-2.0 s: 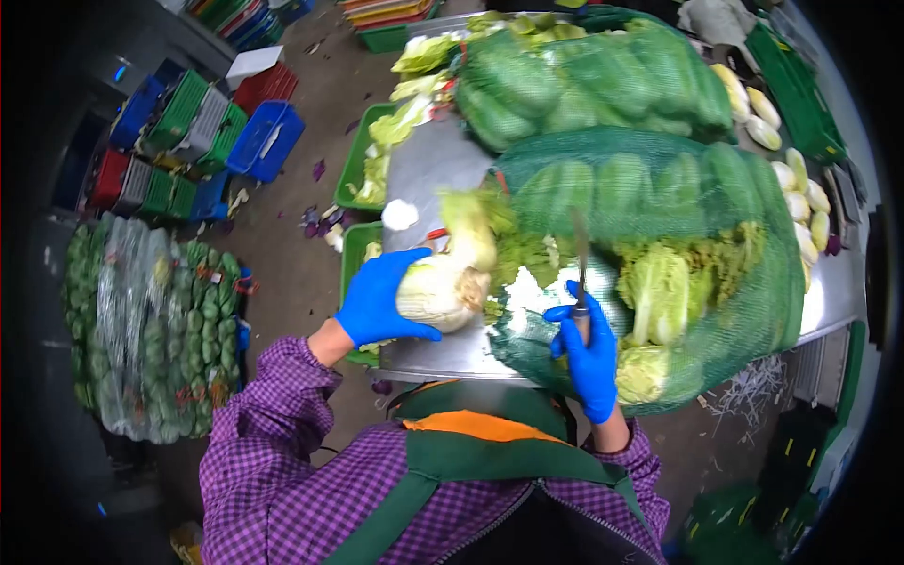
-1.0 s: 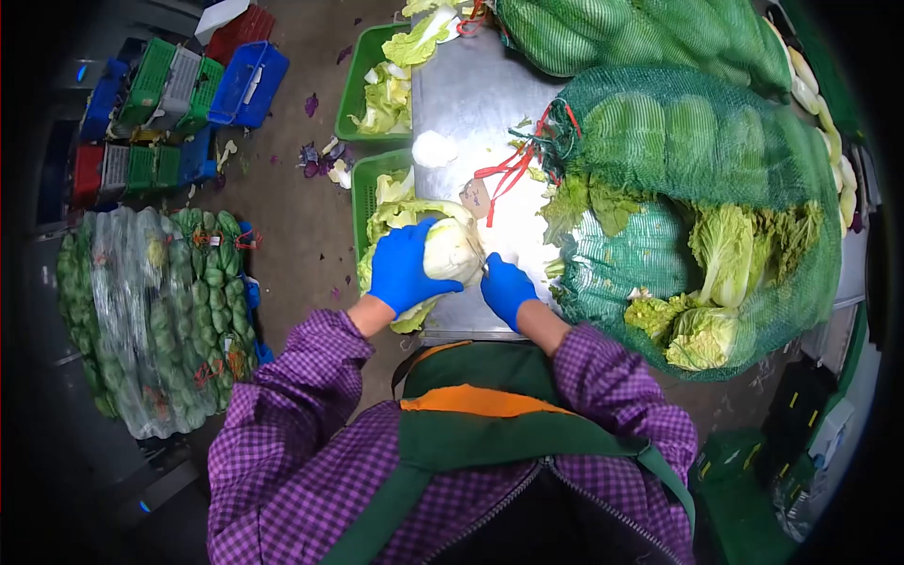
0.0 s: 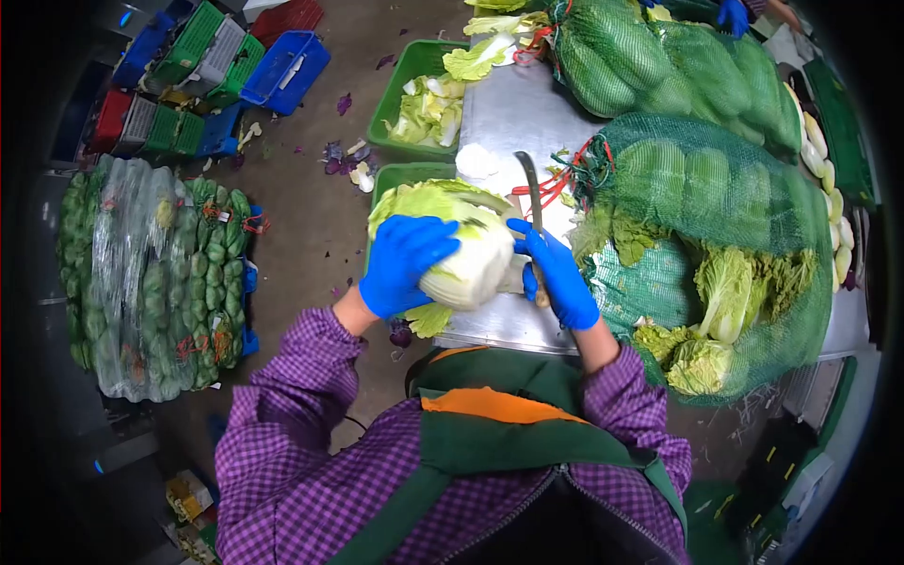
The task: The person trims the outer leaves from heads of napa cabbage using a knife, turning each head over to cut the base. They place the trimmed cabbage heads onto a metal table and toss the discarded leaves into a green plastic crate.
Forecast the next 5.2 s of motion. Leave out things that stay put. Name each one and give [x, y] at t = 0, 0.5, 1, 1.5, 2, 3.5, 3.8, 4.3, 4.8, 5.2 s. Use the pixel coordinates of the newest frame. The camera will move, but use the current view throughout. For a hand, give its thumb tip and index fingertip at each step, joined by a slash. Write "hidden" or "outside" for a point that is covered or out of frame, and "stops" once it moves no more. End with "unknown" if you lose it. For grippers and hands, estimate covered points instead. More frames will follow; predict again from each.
curved knife with wooden handle: [537, 223] [524, 223] [526, 201] [536, 236] [508, 237] [585, 261] [539, 212] [515, 247] [504, 213] [477, 222]
large napa cabbage head: [455, 254] [456, 238] [458, 243] [469, 246] [448, 255] [467, 224] [475, 262] [462, 264] [449, 264] [433, 276]
left hand: [452, 283]/[450, 232] [421, 237]/[414, 209] [434, 243]/[424, 223] [461, 239]/[444, 205] [408, 253]/[411, 237] [471, 242]/[447, 188] [464, 290]/[466, 227] [424, 262]/[437, 231] [379, 259]/[350, 238] [447, 287]/[403, 252]
right hand: [526, 235]/[513, 230] [497, 247]/[507, 236] [495, 236]/[501, 219] [498, 238]/[513, 212] [482, 237]/[495, 213] [561, 292]/[564, 267] [520, 238]/[519, 226] [482, 257]/[488, 220] [481, 231]/[486, 234] [458, 247]/[465, 246]

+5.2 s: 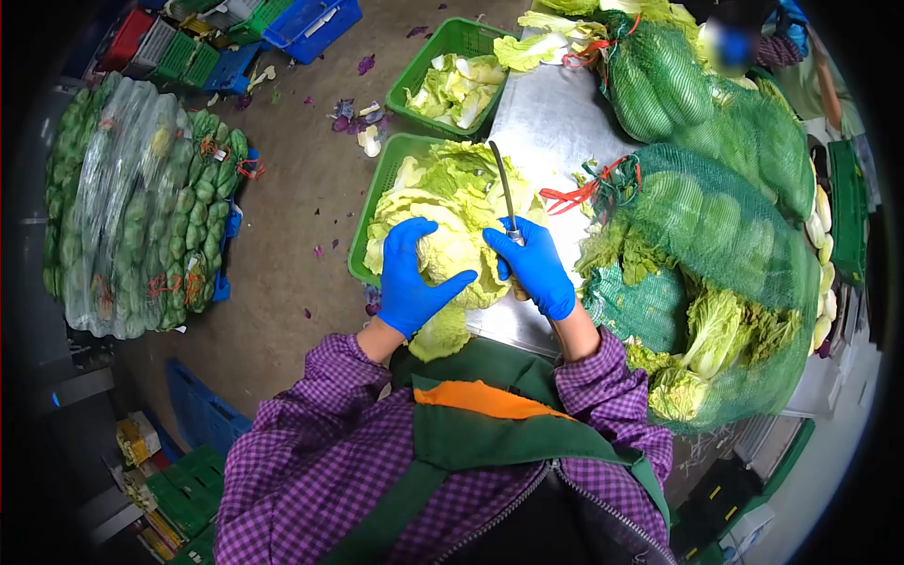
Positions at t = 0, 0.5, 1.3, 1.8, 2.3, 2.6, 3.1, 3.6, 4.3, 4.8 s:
curved knife with wooden handle: [510, 212] [525, 180] [496, 186] [573, 234] [486, 258] [484, 252] [514, 265] [423, 221] [496, 224] [549, 234]
large napa cabbage head: [455, 257] [424, 270] [438, 248] [439, 266] [438, 266] [441, 265] [395, 275] [373, 282] [416, 225] [472, 204]
left hand: [466, 272]/[430, 227] [420, 282]/[406, 239] [450, 281]/[454, 230] [448, 279]/[443, 218] [464, 273]/[462, 217] [466, 273]/[461, 220] [396, 298]/[409, 217] [368, 249]/[389, 235] [403, 215]/[454, 215] [407, 225]/[457, 202]
right hand: [487, 233]/[490, 233] [518, 207]/[528, 196] [478, 221]/[501, 193] [557, 230]/[573, 212] [488, 282]/[493, 280] [489, 263]/[490, 264] [516, 290]/[536, 267] [426, 280]/[417, 216] [468, 266]/[470, 218] [520, 241]/[516, 224]

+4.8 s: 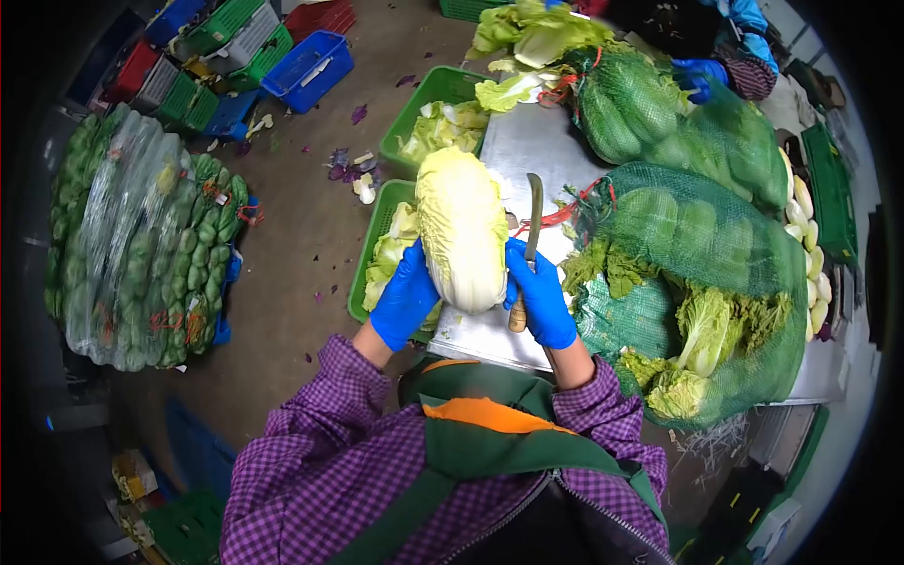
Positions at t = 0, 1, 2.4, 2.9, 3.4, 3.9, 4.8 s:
curved knife with wooden handle: [531, 247] [553, 256] [804, 411] [799, 379] [821, 338] [683, 313] [522, 305]
large napa cabbage head: [462, 230] [489, 241] [830, 370] [796, 364] [810, 355] [810, 355] hidden
napa cabbage head: hidden hidden hidden [633, 242] [651, 276] [641, 281] [483, 273]
open green mesh sack of cabbages: [689, 288] [689, 288] [689, 288] [676, 304] [687, 308] stops
left hand: [407, 244]/[449, 227] [472, 278]/[471, 245] [688, 287]/[699, 269] [648, 205]/[636, 194] [664, 236]/[657, 226] [648, 243]/[638, 235] [490, 309]/[491, 239]
right hand: [506, 254]/[502, 243] [518, 276]/[531, 268] [823, 399]/[815, 399] [804, 364]/[802, 368] [815, 334]/[821, 321] [650, 324]/[657, 314] [518, 314]/[521, 311]

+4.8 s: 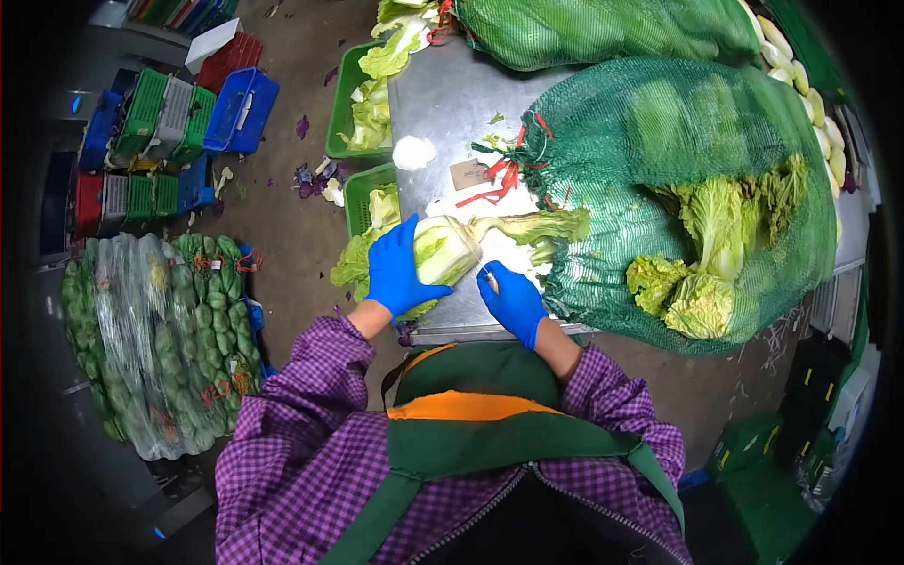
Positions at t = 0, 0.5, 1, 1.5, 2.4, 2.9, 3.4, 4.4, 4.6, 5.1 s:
curved knife with wooden handle: [483, 268] [473, 242] [478, 245] [490, 257] [479, 225] [480, 263] [491, 230] [381, 284] [386, 253] [391, 237]
napa cabbage head: [424, 254] [428, 248] [425, 252] [418, 255] [430, 276] [424, 270] [444, 261] [318, 270] [324, 246] [250, 296]
left hand: [448, 287]/[417, 217] [450, 279]/[419, 215] [446, 279]/[420, 214] [432, 285]/[407, 217] [391, 290]/[389, 270] [340, 273]/[335, 253] [356, 274]/[324, 252] [310, 313]/[315, 280] [320, 293]/[295, 266] [246, 317]/[253, 289]
right hand: [481, 280]/[486, 274] [479, 261]/[484, 256] [489, 267]/[490, 260] [494, 283]/[500, 280] [470, 267]/[472, 256] [452, 286]/[477, 244] [469, 261]/[478, 244] [355, 283]/[361, 282] [355, 268]/[360, 254] [369, 261]/[385, 222]

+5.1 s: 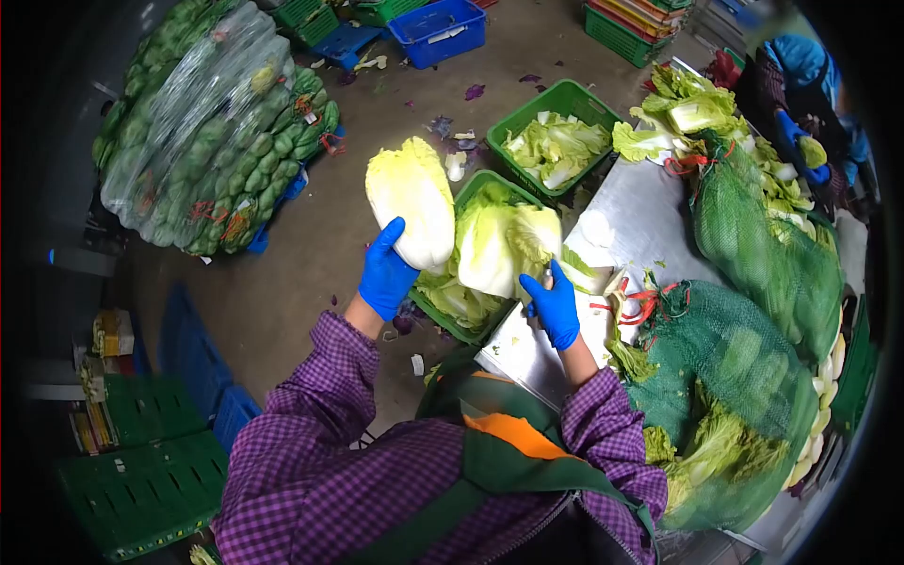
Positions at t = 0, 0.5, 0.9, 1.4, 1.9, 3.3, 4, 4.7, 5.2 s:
curved knife with wooden handle: [548, 275] [556, 240] [538, 255] [538, 261] [664, 347] [764, 445] [677, 405] [585, 337] [581, 336]
napa cabbage head: [412, 205] [494, 249] [487, 250] [461, 236] [640, 297] hidden hidden hidden hidden
napa cabbage head: hidden hidden hidden hidden hidden [722, 365] [624, 344] [570, 314] [574, 313]
open green mesh sack of cabbages: [723, 398] [723, 398] [723, 398] [723, 398] [723, 398] [731, 424] [711, 411] stops
left hand: [395, 220]/[416, 201] [490, 264]/[486, 242] [493, 268]/[486, 245] [436, 228]/[471, 219] [605, 292]/[621, 288] [731, 352]/[727, 356] [601, 365]/[641, 296] [558, 341]/[584, 283] [561, 341]/[587, 285]
right hand: [522, 277]/[546, 258] [524, 254]/[534, 258] [506, 277]/[512, 276] [518, 288]/[530, 281] [647, 347]/[638, 343] [753, 452]/[754, 438] [661, 420]/[683, 391] [574, 369]/[580, 365] [582, 359]/[582, 356]

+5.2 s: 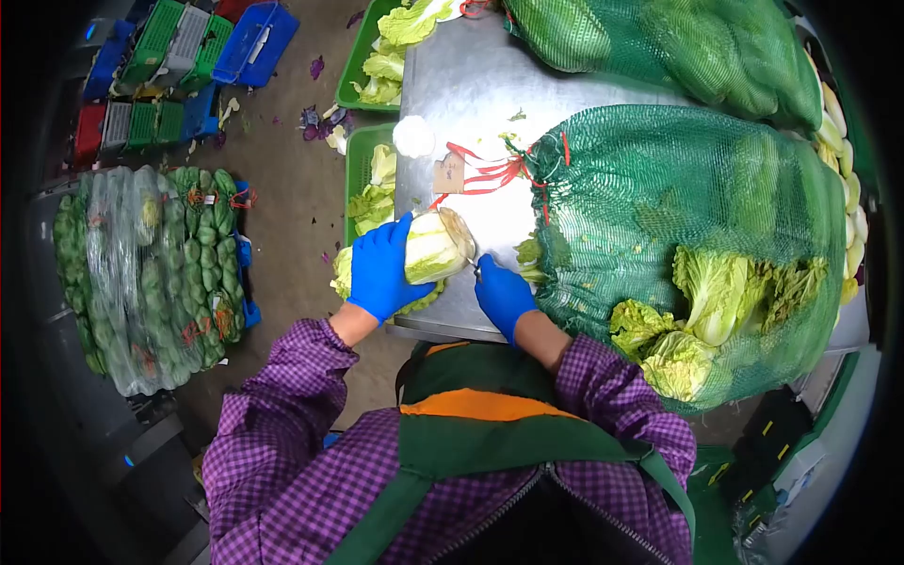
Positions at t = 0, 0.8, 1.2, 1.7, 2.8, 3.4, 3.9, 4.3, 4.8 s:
curved knife with wooden handle: [468, 254] [450, 241] [446, 262] [463, 245] [449, 233] [446, 268] [451, 302] [419, 207] [429, 217]
napa cabbage head: [421, 250] [381, 257] [406, 256] [409, 253] [385, 279] [406, 295] [395, 291] [425, 278] [401, 277]
left hand: [432, 283]/[412, 216] [389, 299]/[352, 225] [415, 287]/[392, 221] [426, 286]/[400, 223] [388, 331]/[341, 245] [386, 296]/[384, 279] [331, 241]/[299, 226] [434, 290]/[376, 248] [369, 264]/[361, 245]
right hand: [481, 277]/[483, 273] [451, 275]/[457, 268] [458, 290]/[465, 279] [467, 266]/[468, 255] [431, 273]/[434, 254] [434, 320]/[438, 265] [433, 334]/[434, 293] [394, 187]/[403, 190] [402, 256]/[415, 226]

